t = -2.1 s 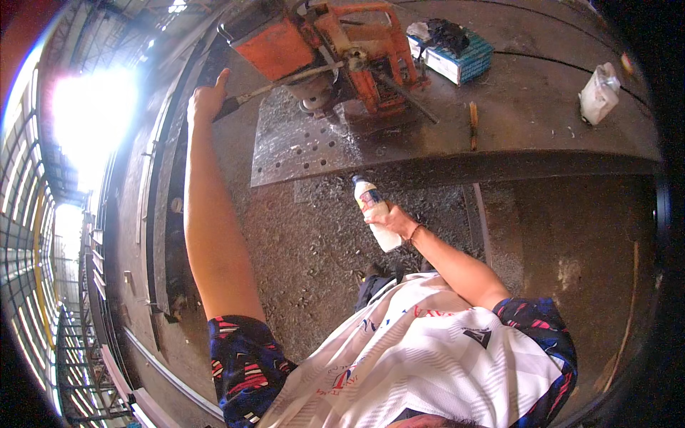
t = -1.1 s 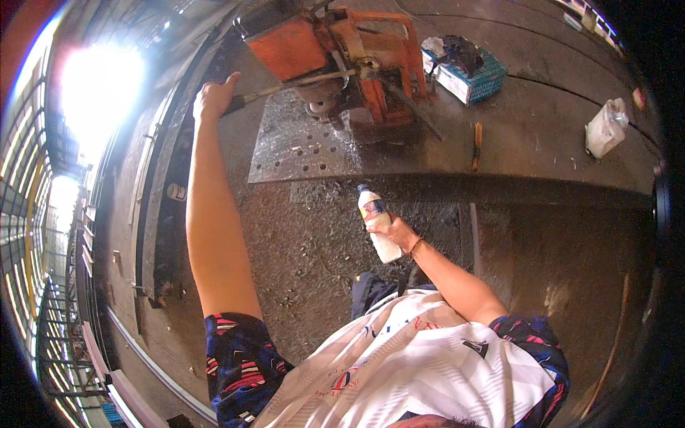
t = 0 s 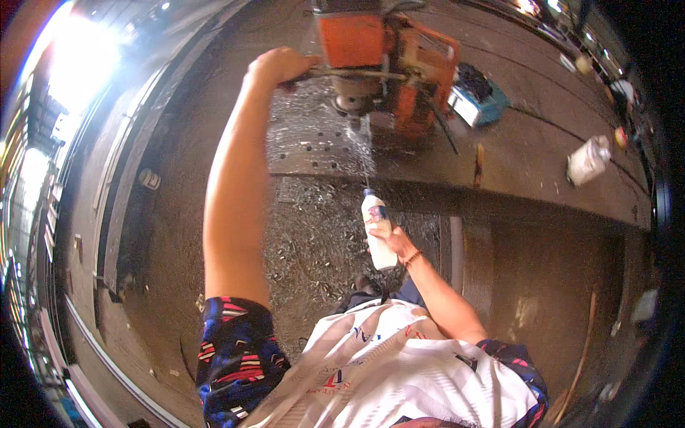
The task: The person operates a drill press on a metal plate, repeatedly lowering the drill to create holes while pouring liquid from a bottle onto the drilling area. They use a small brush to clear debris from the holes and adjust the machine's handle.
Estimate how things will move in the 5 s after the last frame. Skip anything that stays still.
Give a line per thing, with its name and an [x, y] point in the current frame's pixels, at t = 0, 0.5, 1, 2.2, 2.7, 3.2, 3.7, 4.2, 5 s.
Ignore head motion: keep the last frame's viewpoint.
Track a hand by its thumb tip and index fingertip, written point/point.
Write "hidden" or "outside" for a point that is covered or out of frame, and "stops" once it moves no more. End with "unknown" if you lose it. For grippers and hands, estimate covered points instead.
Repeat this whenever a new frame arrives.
drill press feed lever: [345, 73] [355, 74] [361, 74] [356, 74] stops

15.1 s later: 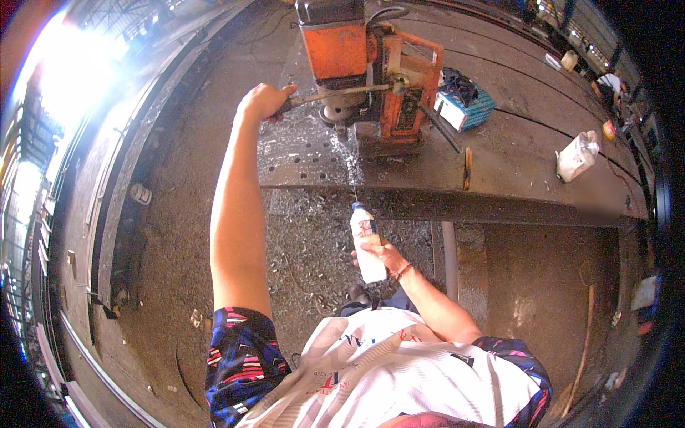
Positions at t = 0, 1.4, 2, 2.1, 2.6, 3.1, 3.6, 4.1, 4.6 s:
plastic bottle of white coolant: [367, 244] [381, 233] [384, 226] stops
drill press feed lever: [334, 93] [319, 98] stops
left hand: [297, 85]/[279, 113] [280, 104]/[262, 109] [283, 96]/[261, 105] stops
right hand: [363, 247]/[359, 240] [378, 236]/[370, 235] [381, 229]/[374, 227] stops

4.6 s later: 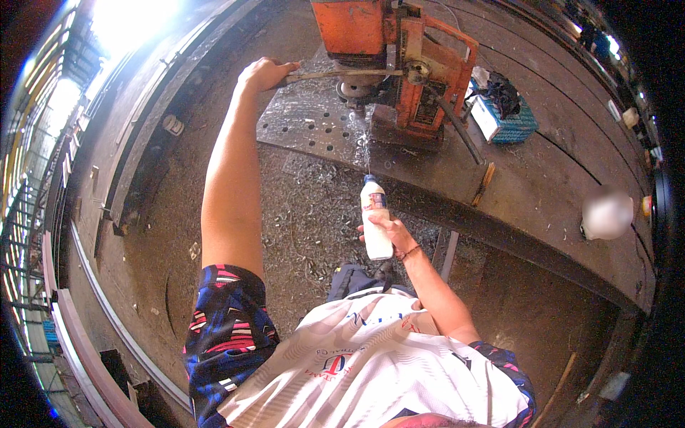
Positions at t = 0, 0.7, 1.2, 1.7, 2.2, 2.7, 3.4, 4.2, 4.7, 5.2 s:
left hand: [300, 66]/[278, 69] [298, 66]/[279, 68] [297, 67]/[280, 72] [295, 68]/[277, 74] [296, 67]/[276, 74] [297, 68]/[277, 75] [295, 69]/[280, 73] [296, 70]/[279, 76] [297, 72]/[284, 78] [303, 72]/[286, 80]

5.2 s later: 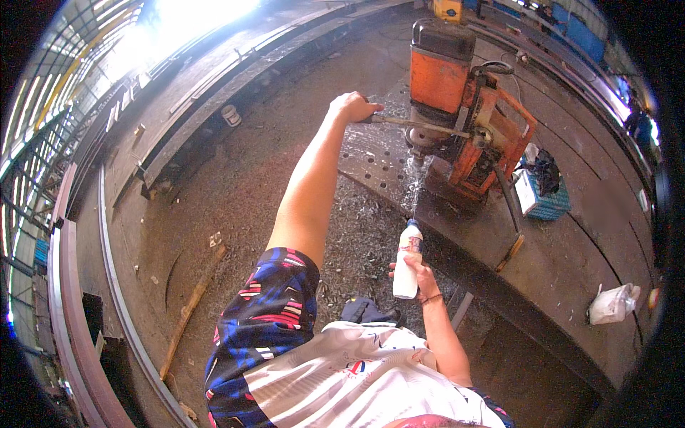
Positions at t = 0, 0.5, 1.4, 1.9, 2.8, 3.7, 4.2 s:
left hand: [383, 109]/[364, 111] [382, 109]/[363, 110] [378, 110]/[361, 117] [375, 110]/[358, 120] [386, 118]/[363, 132] stops
right hand: [408, 258]/[401, 255] [408, 259]/[402, 256] [402, 261]/[400, 255] [405, 258]/[401, 251] [394, 256]/[391, 252] stops

